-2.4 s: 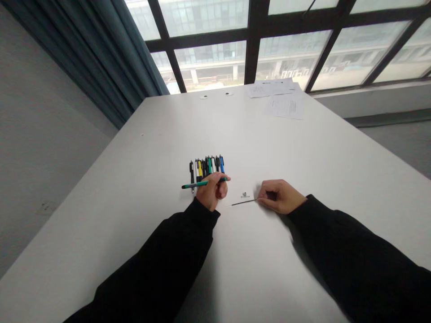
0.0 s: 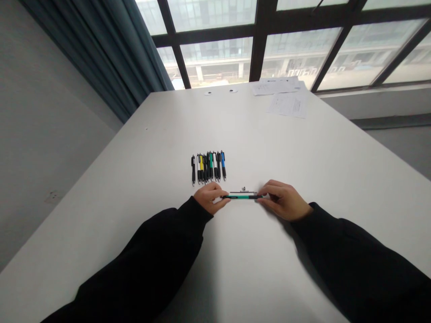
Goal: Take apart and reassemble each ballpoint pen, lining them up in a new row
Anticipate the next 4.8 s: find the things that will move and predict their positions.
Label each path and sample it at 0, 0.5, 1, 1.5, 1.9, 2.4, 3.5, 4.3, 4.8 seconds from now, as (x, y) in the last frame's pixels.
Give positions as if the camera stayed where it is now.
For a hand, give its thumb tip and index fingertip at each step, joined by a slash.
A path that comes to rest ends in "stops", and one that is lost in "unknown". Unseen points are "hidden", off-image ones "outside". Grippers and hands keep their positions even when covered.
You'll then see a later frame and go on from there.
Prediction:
green and black pen barrel: (242, 197) (242, 196) (242, 194) (243, 193) (241, 198) (241, 198) (250, 222) (250, 224) (251, 231)
thin ink refill: (243, 192) (243, 192) (243, 192) (243, 192) (243, 192) (243, 192) (243, 192) (256, 183) (269, 186)
left hand: (229, 198)/(229, 196) (226, 198)/(225, 192) (225, 196)/(225, 193) (225, 194)/(222, 193) (253, 251)/(236, 254) (254, 248)/(236, 251) (252, 215)/(255, 219) (254, 217)/(254, 217) (255, 227)/(257, 227)
right hand: (260, 200)/(259, 198) (262, 197)/(260, 194) (262, 197)/(261, 196) (263, 195)/(261, 193) (262, 198)/(261, 194) (262, 199)/(261, 198) (260, 192)/(256, 194) (267, 187)/(268, 187) (276, 176)/(277, 181)

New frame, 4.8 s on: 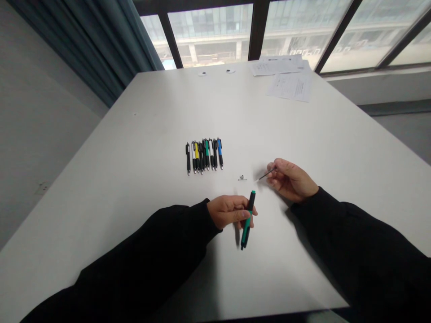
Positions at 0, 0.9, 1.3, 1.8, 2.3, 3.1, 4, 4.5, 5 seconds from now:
thin ink refill: (268, 173) (265, 185) hidden hidden hidden hidden hidden hidden hidden
small pen spring: (242, 180) (242, 180) (242, 180) (242, 180) (242, 180) (242, 180) (241, 182) (262, 180) (258, 180)
right hand: (276, 163)/(276, 168) (271, 172)/(268, 175) (262, 196)/(250, 193) (261, 193)/(261, 191) (260, 190)/(259, 190) (254, 182)/(254, 182) (246, 184)/(246, 184) (265, 180)/(265, 178) (264, 177)/(261, 173)

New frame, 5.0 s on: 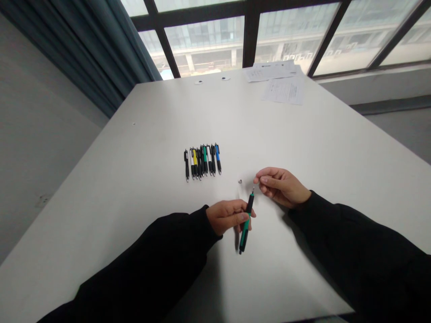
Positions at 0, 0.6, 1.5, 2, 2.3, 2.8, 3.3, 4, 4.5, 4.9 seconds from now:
silver pen tip cone: (240, 181) (240, 181) (240, 181) (240, 181) (240, 181) (240, 181) (241, 183) (257, 188) (255, 192) (255, 194)
right hand: (262, 181)/(259, 177) (260, 183)/(256, 177) (261, 186)/(259, 186) (258, 188)/(254, 187) (258, 191)/(254, 189) (257, 199)/(251, 197) (245, 185)/(240, 185) (260, 190)/(253, 185) (257, 195)/(250, 191) (256, 198)/(251, 197)

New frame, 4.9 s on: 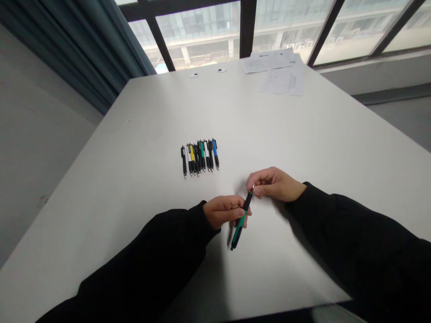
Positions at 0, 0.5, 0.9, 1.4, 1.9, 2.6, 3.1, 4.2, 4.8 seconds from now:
right hand: (254, 192)/(249, 191) (249, 189)/(267, 199) (250, 189)/(259, 202) (254, 197)/(258, 188) (257, 192)/(252, 190) (254, 184)/(266, 202) (250, 191)/(246, 195) (251, 195)/(269, 203) (251, 196)/(267, 202)

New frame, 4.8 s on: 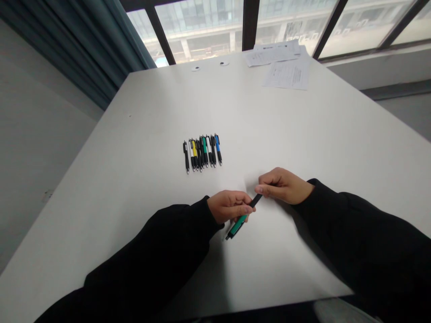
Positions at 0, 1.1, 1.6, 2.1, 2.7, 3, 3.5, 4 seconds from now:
green and black pen barrel: (244, 215) (244, 213) (241, 194) (241, 175) (256, 191) (254, 189) (253, 191) (235, 171)
silver pen tip cone: hidden hidden (242, 166) (217, 170) (235, 201) (245, 216) (243, 220) hidden
left hand: (256, 210)/(253, 212) (254, 207)/(253, 212) (245, 187)/(246, 190) (227, 169)/(230, 174) (257, 212)/(253, 199) (258, 206)/(252, 199) (257, 209)/(250, 200) (248, 184)/(237, 182)
right hand: (255, 192)/(270, 198) (258, 187)/(271, 194) (251, 216)/(250, 184) (264, 186)/(253, 174) (263, 160)/(259, 174) (258, 160)/(251, 168) (257, 162)/(251, 165) (239, 201)/(250, 204)

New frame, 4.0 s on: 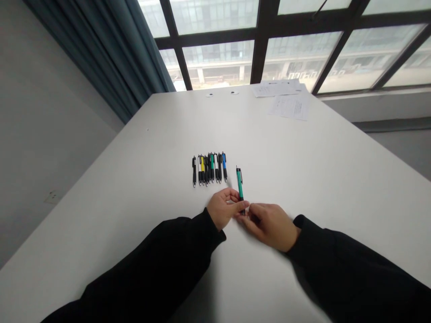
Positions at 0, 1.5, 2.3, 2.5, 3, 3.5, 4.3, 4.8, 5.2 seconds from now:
green and black pen barrel: (240, 189) (288, 163) stops
blue and black pen: (224, 167) (224, 167) (224, 167) (224, 167) (225, 166) (232, 164) (251, 187) stops
left hand: (252, 203)/(241, 200) (250, 203)/(243, 207) (253, 215)/(244, 215) (250, 228)/(237, 224) (245, 230)/(234, 226) (247, 230)/(234, 226) (232, 187)/(228, 184) stops
right hand: (242, 219)/(252, 223) (289, 174)/(295, 181) (272, 181)/(283, 189) (246, 190)/(256, 191) (230, 181)/(237, 178) (239, 173)/(243, 172) (271, 189)/(272, 186) stops

